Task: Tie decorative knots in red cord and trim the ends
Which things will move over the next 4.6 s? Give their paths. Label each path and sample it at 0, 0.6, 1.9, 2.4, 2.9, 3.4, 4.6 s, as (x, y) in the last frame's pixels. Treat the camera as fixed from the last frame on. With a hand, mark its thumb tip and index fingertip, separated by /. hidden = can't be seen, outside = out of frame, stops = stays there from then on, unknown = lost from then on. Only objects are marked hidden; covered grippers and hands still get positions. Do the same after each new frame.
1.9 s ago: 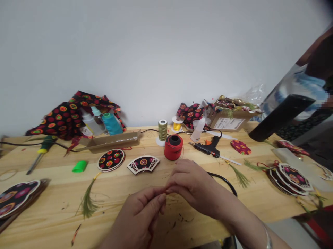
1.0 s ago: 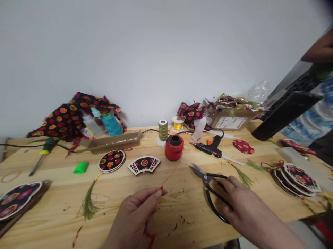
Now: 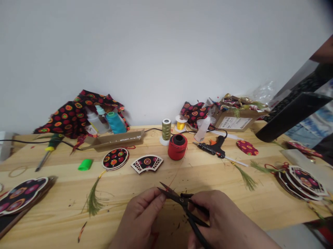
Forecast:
black-handled scissors: (188, 208) (189, 208) (226, 186) (231, 189) stops
red cord bundle: (163, 195) (162, 197) (151, 190) (150, 187) (151, 187) (146, 180) (156, 182)
left hand: (171, 195)/(175, 193) (172, 195)/(175, 195) (141, 175)/(161, 180) (150, 186)/(155, 182) (154, 187)/(157, 188) (152, 182)/(155, 184) (159, 180)/(161, 181)
right hand: (197, 230)/(200, 228) (193, 229)/(197, 234) (222, 178)/(222, 182) (180, 175)/(179, 175) (184, 136)/(184, 139) unknown

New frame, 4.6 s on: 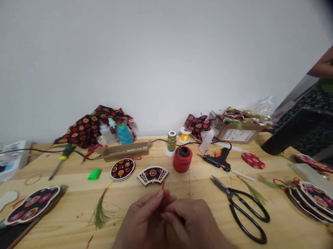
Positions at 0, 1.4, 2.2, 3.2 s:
red cord bundle: (163, 195) (166, 199) (175, 203) (177, 206)
left hand: (167, 192)/(169, 194) (174, 196)/(177, 193) (178, 203)/(184, 217) (178, 203)/(184, 222)
right hand: (170, 215)/(168, 230) (180, 203)/(176, 196) (180, 196)/(178, 202) (177, 198)/(179, 204)

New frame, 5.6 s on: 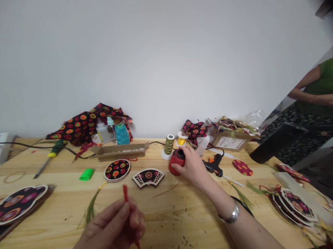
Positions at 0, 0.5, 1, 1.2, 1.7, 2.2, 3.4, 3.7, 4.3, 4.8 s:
red thread spool: (177, 163) (181, 150) (180, 147) stops
red cord bundle: hidden hidden (150, 198) (155, 196) (176, 203) (178, 207) (196, 198) (186, 212) (177, 200) (179, 202)
right hand: (176, 164)/(179, 146) (180, 150)/(184, 139) (178, 152)/(183, 133) (182, 166)/(178, 170) (175, 204)/(176, 206) (179, 201)/(181, 209) (194, 188)/(200, 194) (182, 205)/(185, 210) (181, 194)/(175, 196) (178, 203)/(183, 208)

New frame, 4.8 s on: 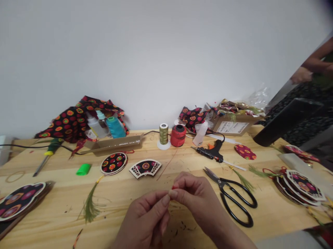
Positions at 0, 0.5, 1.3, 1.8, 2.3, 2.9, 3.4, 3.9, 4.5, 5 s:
black-handled scissors: (230, 192) (225, 189) (201, 164) (206, 165) stops
red cord bundle: (172, 192) (149, 184) (150, 182) (154, 183) (151, 171) (165, 182) (165, 180) (161, 185) (158, 179) (164, 183)
left hand: (174, 193)/(177, 201) (153, 189)/(154, 190) (154, 184)/(156, 184) (156, 174)/(157, 173) (154, 172)/(160, 176) (171, 183)/(178, 187) (169, 182)/(176, 188) (153, 172)/(155, 174) (162, 181)/(164, 184) (167, 183)/(169, 191)
right hand: (170, 193)/(176, 197) (225, 189)/(219, 185) (202, 170)/(196, 168) (150, 205)/(145, 190) (185, 210)/(176, 205) (166, 179)/(167, 184) (169, 176)/(173, 185) (231, 165)/(232, 178) (176, 177)/(175, 161) (170, 188)/(172, 170)

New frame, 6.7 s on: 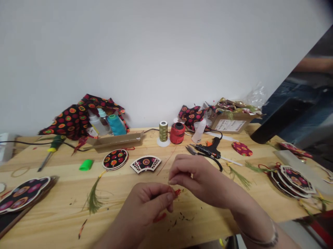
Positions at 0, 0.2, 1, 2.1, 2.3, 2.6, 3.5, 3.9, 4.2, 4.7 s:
red cord bundle: (173, 196) (171, 193) (169, 185) (168, 188) (168, 187) (171, 188) (174, 186) (173, 183) (170, 183) (170, 182)
left hand: (177, 192)/(177, 205) (173, 189)/(174, 203) (168, 185)/(168, 199) (170, 186)/(171, 197) (171, 185)/(171, 199) (170, 188)/(174, 195) (177, 188)/(179, 194) (171, 185)/(174, 191) (170, 182)/(172, 187) (171, 182)/(173, 188)
right hand: (176, 177)/(175, 186) (173, 180)/(173, 187) (171, 183)/(169, 182) (170, 188)/(165, 188) (171, 185)/(168, 191) (175, 181)/(172, 189) (176, 183)/(175, 193) (177, 189)/(171, 186) (177, 190)/(172, 194) (175, 191)/(168, 194)

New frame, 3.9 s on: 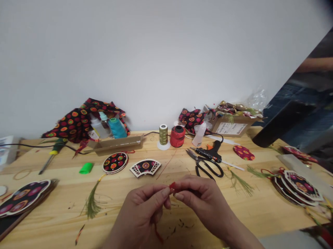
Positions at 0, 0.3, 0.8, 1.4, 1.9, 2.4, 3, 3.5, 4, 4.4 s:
left hand: (170, 191)/(172, 196) (168, 187)/(171, 193) (170, 187)/(171, 193) (170, 190)/(171, 192) (170, 188)/(171, 198) (169, 189)/(172, 194) (174, 197)/(177, 203) (169, 192)/(173, 191) (167, 188)/(168, 189) (167, 187)/(168, 190)
right hand: (175, 195)/(169, 192) (176, 195)/(171, 199) (174, 197)/(167, 199) (182, 206)/(174, 207) (183, 201)/(178, 208) (171, 193)/(171, 185) (174, 187)/(176, 194) (175, 188)/(170, 193) (170, 208)/(162, 211) (171, 207)/(164, 209)

